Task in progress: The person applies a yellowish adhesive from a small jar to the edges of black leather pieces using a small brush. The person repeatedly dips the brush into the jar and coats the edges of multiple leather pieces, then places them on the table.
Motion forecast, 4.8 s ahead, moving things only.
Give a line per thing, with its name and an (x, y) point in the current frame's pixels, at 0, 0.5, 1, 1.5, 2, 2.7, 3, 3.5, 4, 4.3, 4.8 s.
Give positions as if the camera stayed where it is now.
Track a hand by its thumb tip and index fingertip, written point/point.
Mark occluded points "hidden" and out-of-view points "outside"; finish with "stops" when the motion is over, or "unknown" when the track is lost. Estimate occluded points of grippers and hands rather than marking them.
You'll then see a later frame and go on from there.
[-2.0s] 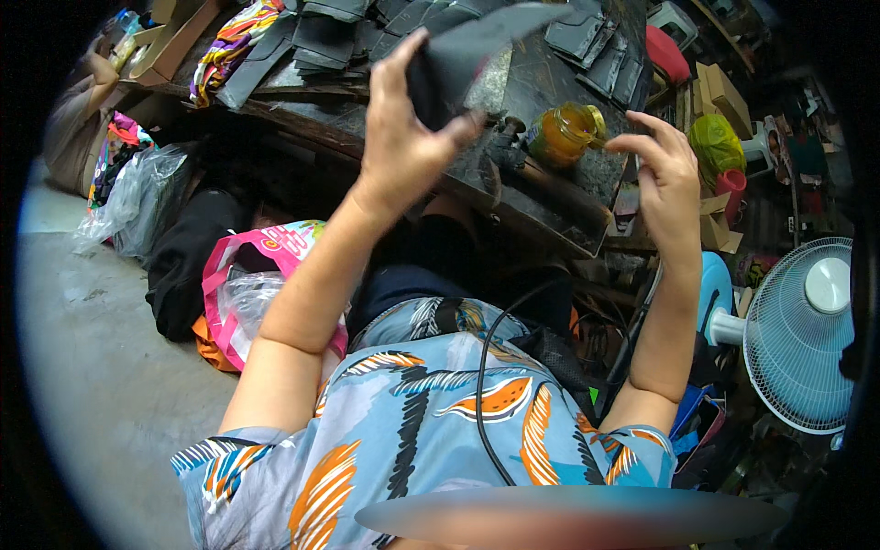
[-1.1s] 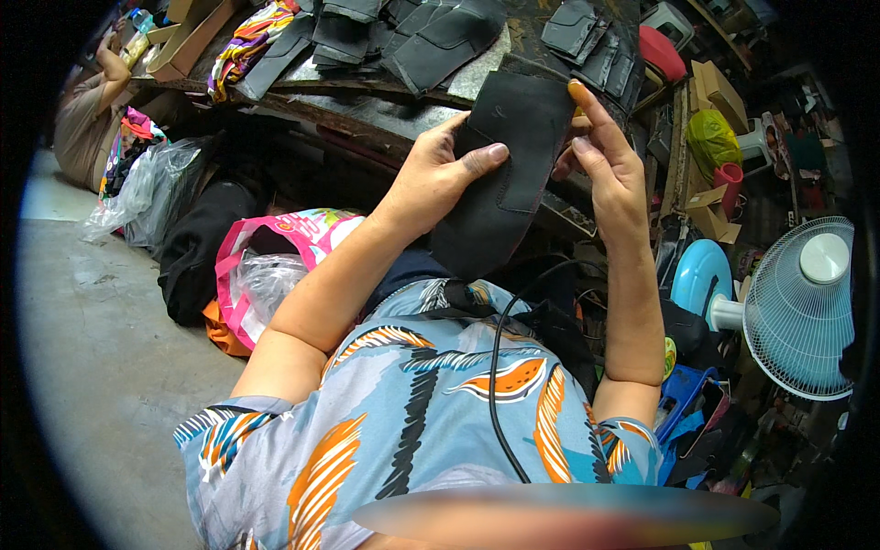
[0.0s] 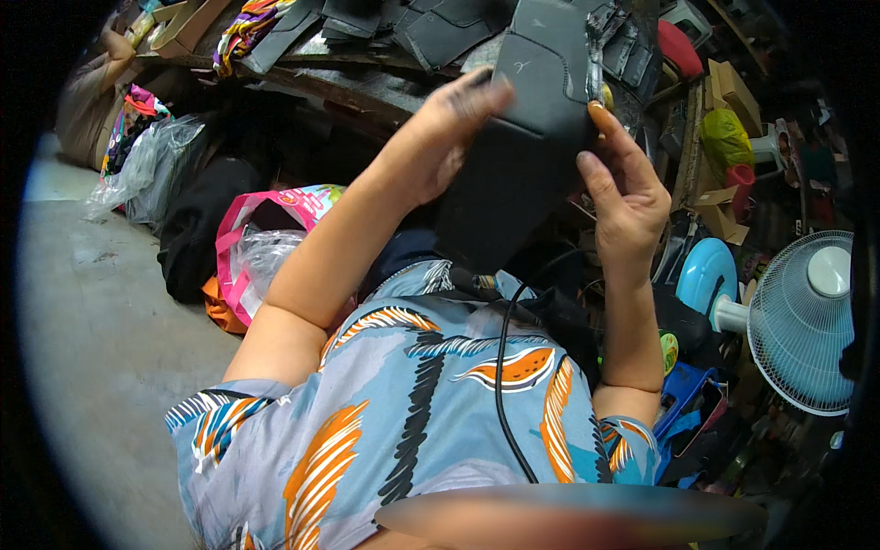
black stitched leather piece: (525, 135) (513, 154) (501, 150) (502, 151) (510, 125) (526, 100) (530, 105) (527, 97) (537, 91) (520, 45) outside
left hand: (520, 102)/(525, 80) (521, 109)/(528, 90) (512, 83)/(519, 75) (520, 87)/(519, 76) (511, 155)/(509, 64) (531, 82)/(516, 42) (538, 86)/(529, 51) (537, 71)/(526, 38) (550, 72)/(537, 38) (526, 16)/outside outside
right hand: (576, 161)/(588, 113) (603, 177)/(594, 97) (575, 246)/(556, 136) (542, 229)/(554, 157) (609, 100)/(584, 83) (614, 122)/(593, 82) (600, 115)/(590, 71) (579, 177)/(550, 152) (609, 146)/(589, 102) (623, 138)/(606, 113) (609, 112)/(616, 88)

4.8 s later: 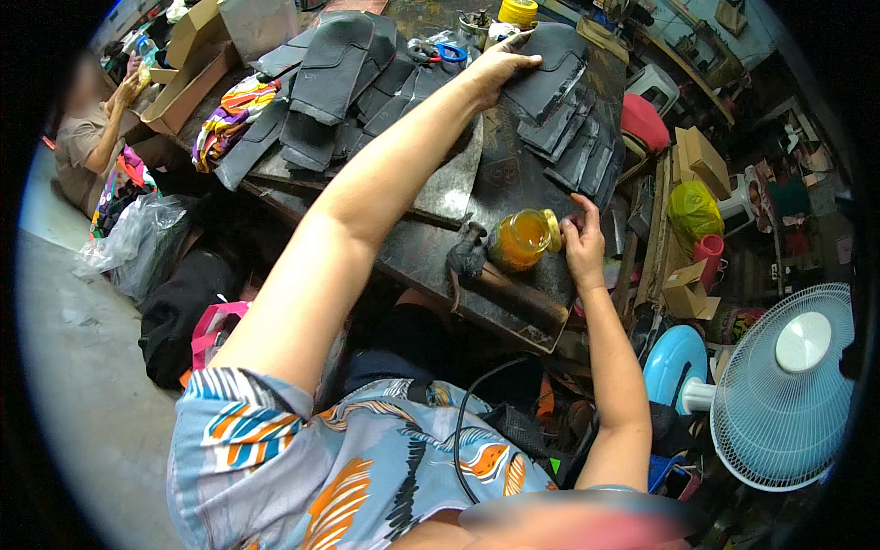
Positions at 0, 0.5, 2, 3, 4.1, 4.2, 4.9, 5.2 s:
black stitched leather piece: (546, 71) (537, 104) (495, 158) stops
black stitched leather piece: (399, 147) (399, 147) (423, 225) (440, 275) (437, 310) (437, 311) (440, 288) (453, 267)
left hand: (542, 62)/(539, 38) (529, 101)/(522, 88) (417, 202)/(419, 178) (434, 265)/(446, 224) (453, 276)/(460, 233) (453, 275)/(460, 232) (444, 302)/(446, 208) (442, 308)/(450, 205)
right hand: (567, 220)/(574, 195) (572, 224)/(582, 196) (584, 258)/(560, 242) (566, 338)/(488, 261) (557, 294)/(516, 218) (565, 298)/(514, 223) (564, 246)/(558, 227) (570, 228)/(545, 215)

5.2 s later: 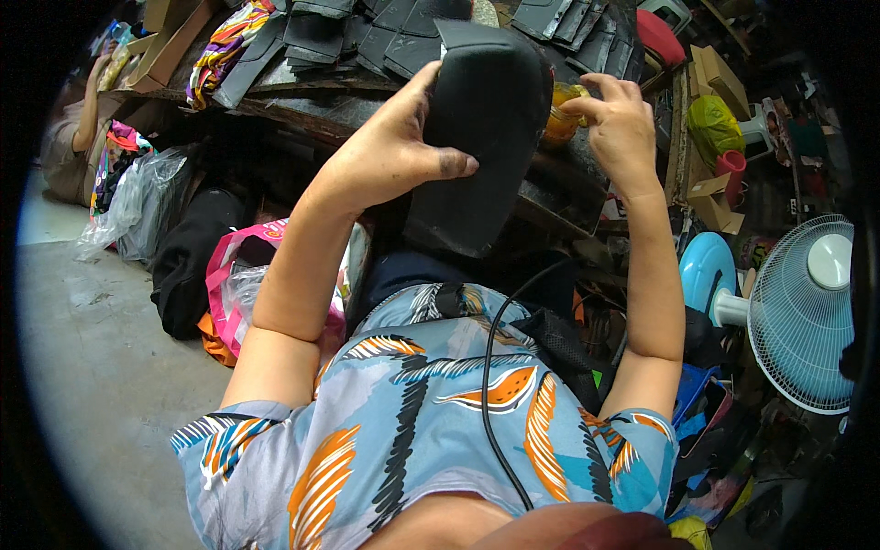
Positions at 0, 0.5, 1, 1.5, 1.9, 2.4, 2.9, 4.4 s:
black stitched leather piece: (481, 135) (502, 100) (519, 105) (521, 71) (506, 17) outside outside outside
black stitched leather piece: (418, 40) (418, 40) (418, 40) (418, 40) (418, 40) (418, 40) (418, 40) (464, 90)
left hand: (476, 171)/(473, 70) (505, 96)/(487, 41) (536, 99)/(517, 38) (523, 46)/(512, 10) outside outside (530, 8)/outside (467, 168)/(435, 61)
right hand: (597, 109)/(570, 95) (612, 138)/(594, 86) (591, 124)/(578, 74) (565, 196)/(533, 168) (614, 115)/(622, 79) (596, 116)/(611, 89) (601, 112)/(618, 88) (600, 120)/(604, 72)

